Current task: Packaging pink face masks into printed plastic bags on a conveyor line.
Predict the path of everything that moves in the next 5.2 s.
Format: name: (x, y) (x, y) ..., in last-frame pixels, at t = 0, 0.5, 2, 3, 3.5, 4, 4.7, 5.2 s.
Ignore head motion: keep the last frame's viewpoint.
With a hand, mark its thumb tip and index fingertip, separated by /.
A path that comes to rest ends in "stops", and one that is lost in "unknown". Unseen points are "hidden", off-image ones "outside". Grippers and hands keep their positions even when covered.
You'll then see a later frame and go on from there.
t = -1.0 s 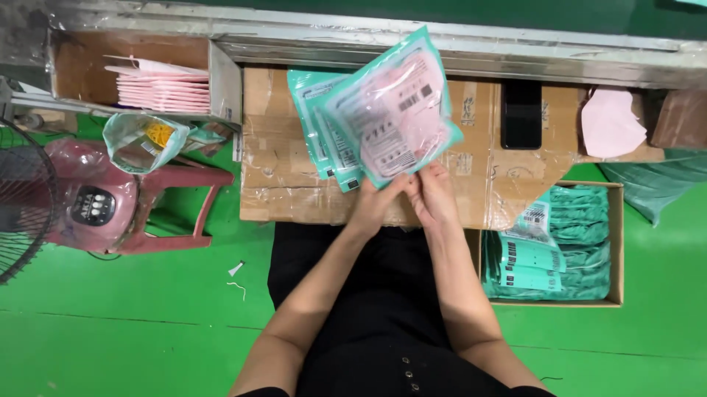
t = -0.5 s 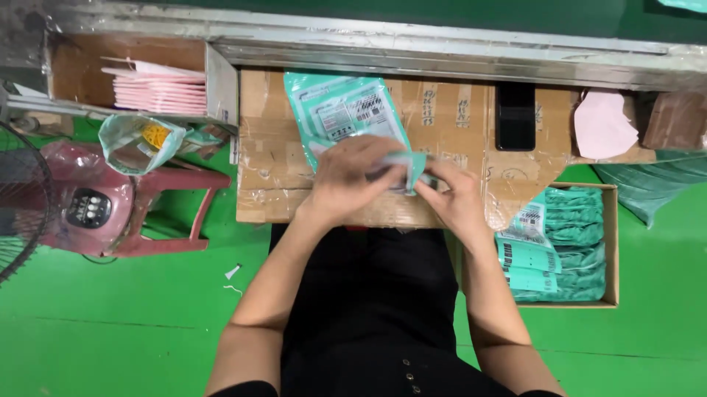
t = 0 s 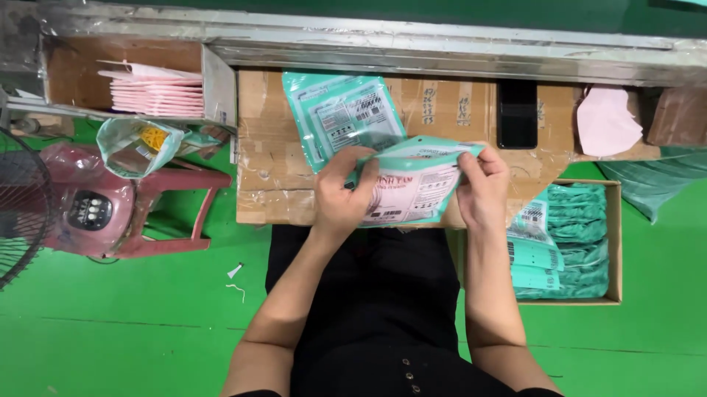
teal printed plastic bag filled with pink masks: (414, 185) (400, 190) outside stops
left hand: (373, 160)/(371, 156) (379, 161)/(375, 155) (338, 186)/(318, 159) (336, 168)/(301, 138) (341, 165)/(302, 134) (343, 163)/(306, 135) (338, 163)/(301, 134) (308, 82)/(297, 42)
right hand: (464, 155)/(462, 148) (435, 168)/(436, 168) (398, 149)/(402, 132) (388, 137)/(393, 114) (391, 134)/(395, 112) (406, 130)/(408, 112) (408, 131)/(413, 112) (410, 127)/(416, 107)

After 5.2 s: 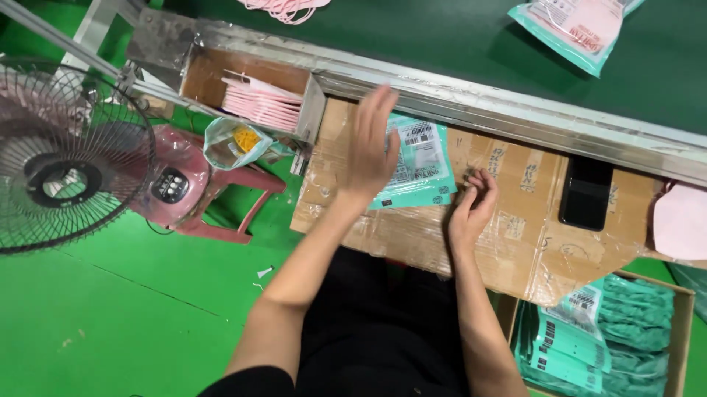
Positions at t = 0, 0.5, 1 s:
left hand: (392, 128)/(394, 95) (386, 60)/outside (384, 60)/outside

